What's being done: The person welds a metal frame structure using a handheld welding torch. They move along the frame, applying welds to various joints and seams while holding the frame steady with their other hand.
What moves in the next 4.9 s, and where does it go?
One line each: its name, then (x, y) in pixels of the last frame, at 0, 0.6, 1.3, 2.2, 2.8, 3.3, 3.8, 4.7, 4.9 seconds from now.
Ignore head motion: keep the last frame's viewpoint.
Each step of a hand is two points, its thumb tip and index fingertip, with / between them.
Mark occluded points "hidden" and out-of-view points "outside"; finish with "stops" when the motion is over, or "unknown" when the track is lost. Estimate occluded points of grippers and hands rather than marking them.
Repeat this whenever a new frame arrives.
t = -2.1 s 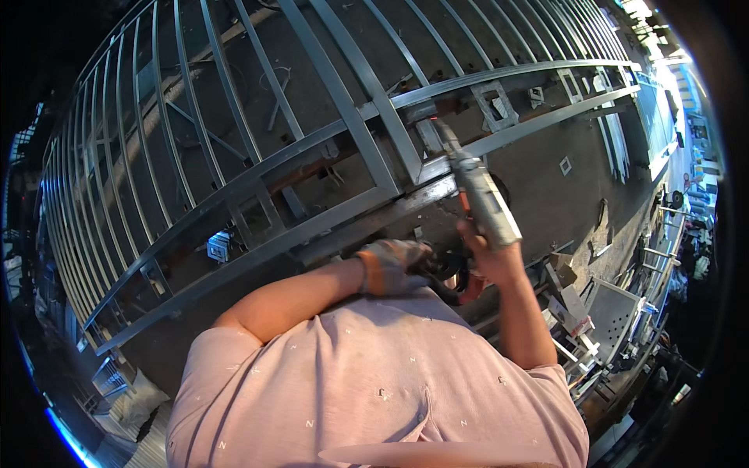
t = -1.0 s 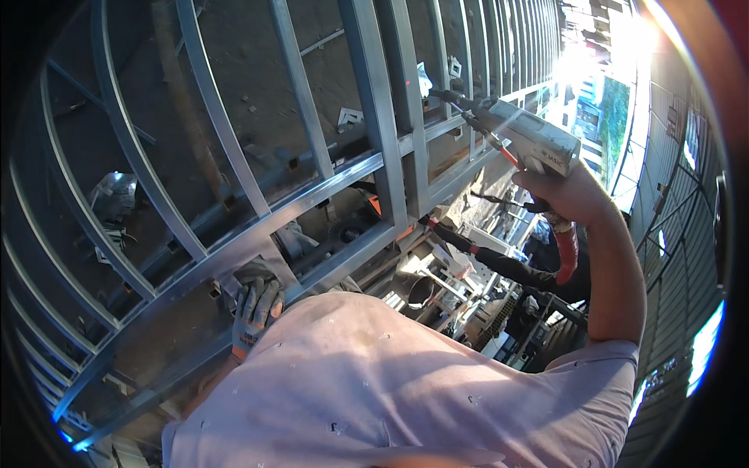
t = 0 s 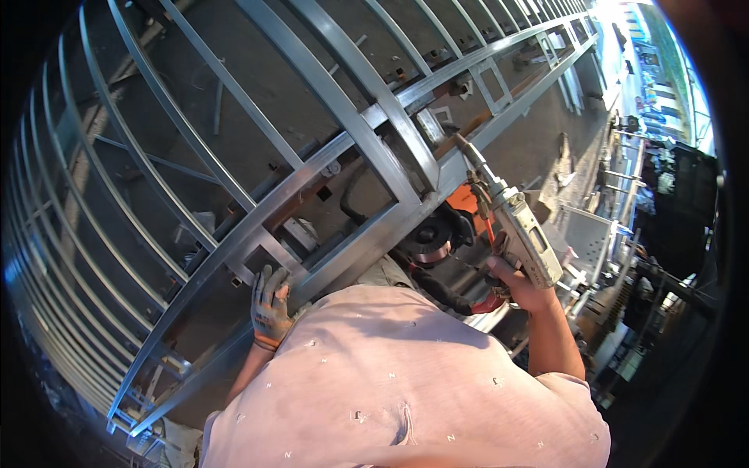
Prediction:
silver handheld welding torch: (521, 232) (634, 273) (466, 206) (438, 170) (437, 166) (440, 167) stops
red and black torch cable: (451, 300) (429, 292) (368, 401) (482, 393) (525, 366) (524, 383) (531, 383) (544, 385) (531, 402)
left hand: (296, 296)/(287, 280) (431, 314)/(430, 283) (378, 412)/(364, 404) (518, 412)/(464, 423) (586, 364)/(496, 412) (575, 378)/(508, 444) (590, 383)/(517, 441) (590, 390)/(544, 430) (554, 413)/(552, 439)
right hand: (490, 262)/(495, 243) (603, 291)/(604, 264) (445, 223)/(436, 230) (426, 171)/(419, 182) stops

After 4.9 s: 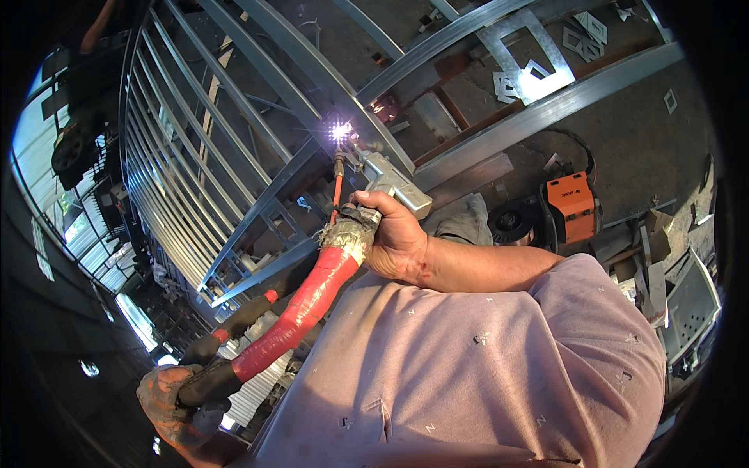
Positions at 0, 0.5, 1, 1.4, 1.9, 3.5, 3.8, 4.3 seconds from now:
silver handheld welding torch: (390, 184) (390, 185) (391, 186) (391, 185) (388, 184) outside hidden (226, 461)
red and black torch cable: (224, 377) (224, 382) (224, 386) (230, 385) (242, 382) (327, 370) (369, 406) hidden
left hand: (226, 398)/(187, 377) (225, 404)/(189, 379) (208, 400)/(191, 390) (218, 416)/(196, 387) (230, 408)/(207, 381) (347, 305)/(330, 291) (387, 287)/(365, 262) (464, 248)/(443, 205)
right hand: (360, 190)/(344, 199) (358, 192)/(346, 202) (357, 193)/(345, 203) (358, 193)/(347, 200) (361, 194)/(349, 204) outside unknown

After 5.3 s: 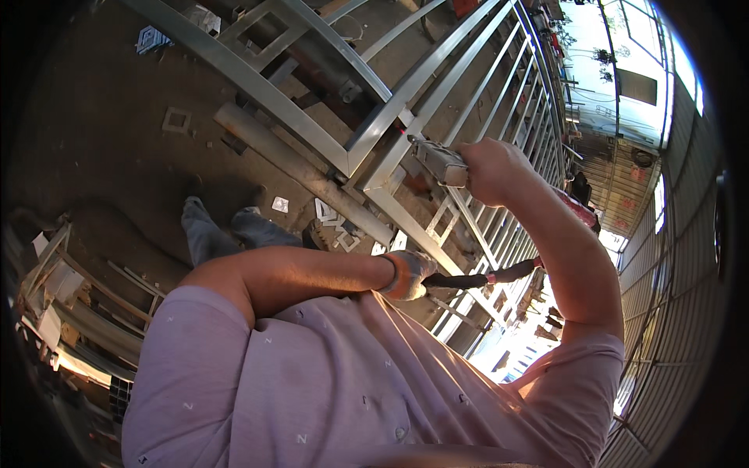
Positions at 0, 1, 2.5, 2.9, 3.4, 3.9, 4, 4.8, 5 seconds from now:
silver handheld welding torch: (440, 163) (405, 145) (398, 142) (401, 144) (404, 143) (411, 145) (411, 145) (425, 155) (430, 158)
red and black torch cable: (497, 277) (497, 267) (497, 270) (496, 266) (496, 266) (498, 270) (499, 271) (466, 286) (470, 277)
left hand: (421, 290)/(426, 279) (435, 295)/(444, 275) (415, 293)/(438, 278) (414, 296)/(436, 276) (412, 303)/(434, 277) (411, 305)/(428, 282) (410, 306)/(427, 283) (384, 302)/(401, 283) (390, 297)/(405, 276)
right hand: (478, 176)/(466, 165) (445, 149)/(440, 146) (431, 139)/(435, 142) (434, 139)/(438, 142) (440, 142)/(439, 143) (445, 143)/(445, 144) (446, 143)/(447, 144) (463, 164)/(461, 161) (468, 168)/(465, 163)

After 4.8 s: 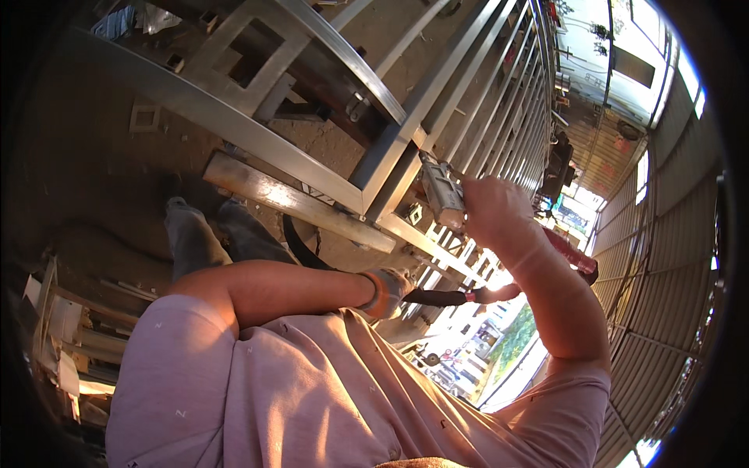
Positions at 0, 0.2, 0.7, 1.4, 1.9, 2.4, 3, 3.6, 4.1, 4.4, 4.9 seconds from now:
silver handheld welding torch: (442, 193) (446, 194) (490, 251) (450, 289) (456, 278) (448, 281) (438, 293) (396, 300) (428, 241) (370, 186) (346, 159)
red and black torch cable: (466, 297) (469, 288) (425, 323) (374, 300) (370, 286) (396, 283) (393, 289) (331, 297) (302, 297) hidden hidden
left hand: (394, 314)/(407, 292) (399, 308)/(410, 285) (323, 286)/(333, 271) (221, 257)/(218, 240) (192, 245)/(188, 226) (188, 275)/(183, 250) (213, 253)/(223, 223) (170, 148)/(189, 123) (287, 310)/(294, 273) (246, 290)/(258, 284) (257, 289)/(271, 296)
right hand: (481, 210)/(477, 202) (483, 210)/(480, 201) (475, 279)/(482, 260) (418, 308)/(422, 295) (427, 295)/(428, 283) (436, 294)/(423, 282) (430, 300)/(416, 283) (372, 302)/(375, 284) (395, 232)/(400, 238) (339, 209)/(376, 193) (329, 197)/(357, 187)

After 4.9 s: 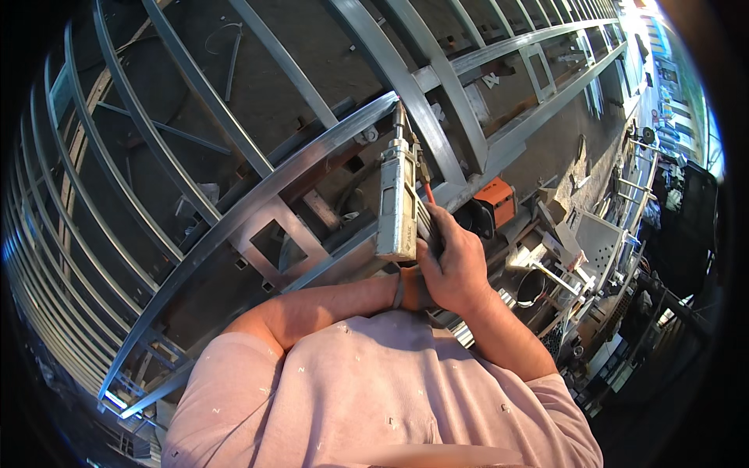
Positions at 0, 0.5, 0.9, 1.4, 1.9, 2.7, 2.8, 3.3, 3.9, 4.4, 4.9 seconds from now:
silver handheld welding torch: (398, 201) (393, 196) (400, 196) (401, 195) (400, 195) (404, 202) (404, 202) (409, 209) (415, 218) stops
left hand: (445, 288)/(460, 277) (439, 264)/(460, 261) (433, 257)/(458, 252) (444, 259)/(461, 252) (440, 275)/(458, 272) (443, 283)/(461, 281) (445, 284)/(462, 283) (448, 295)/(464, 294) (447, 307)/(462, 308) (444, 304)/(462, 304) (444, 290)/(463, 295)
right hand: (415, 247)/(428, 206) (413, 242)/(426, 204) (419, 241)/(430, 201) (420, 241)/(430, 202) (417, 241)/(428, 203) (421, 248)/(430, 209) (422, 249)/(430, 210) (424, 255)/(433, 217) (429, 262)/(433, 223) (428, 266)/(431, 227) (425, 263)/(431, 217)

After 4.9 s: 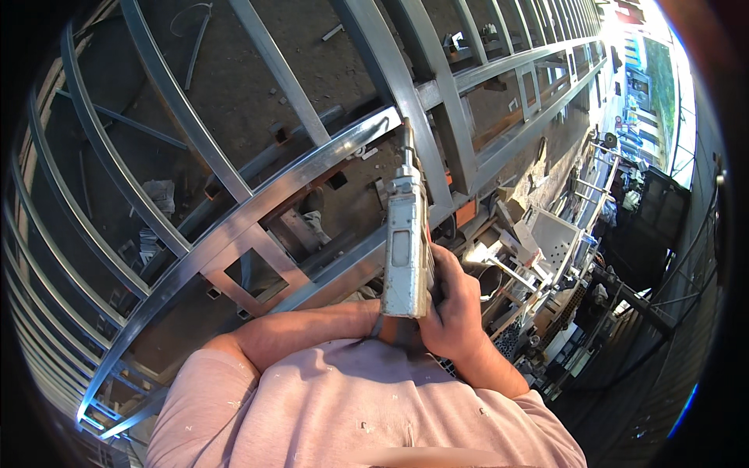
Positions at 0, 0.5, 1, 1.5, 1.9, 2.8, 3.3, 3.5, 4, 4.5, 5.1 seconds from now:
silver handheld welding torch: (405, 243) (398, 231) (398, 231) (397, 234) (397, 235) (424, 247) (622, 278) (691, 287) (644, 175) (402, 8) (368, 17)
red and black torch cable: hidden hidden hidden hidden hidden hidden (456, 343) (514, 301) (685, 227) (603, 104) (571, 75)
left hand: (422, 305)/(440, 308) (421, 300)/(438, 302) (420, 299)/(436, 302) (422, 302)/(437, 306) (422, 304)/(434, 309) (430, 331)/(435, 331) (386, 350)/(398, 314) (244, 312)/(225, 287) (98, 277)/(82, 283) (96, 294)/(80, 296) (96, 300)/(80, 300)
right hand: (417, 292)/(424, 246) (412, 276)/(420, 237) (412, 278)/(419, 237) (411, 280)/(420, 240) (411, 280)/(419, 240) (423, 292)/(432, 249) (588, 285)/(596, 267) (671, 274)/(668, 272) unknown

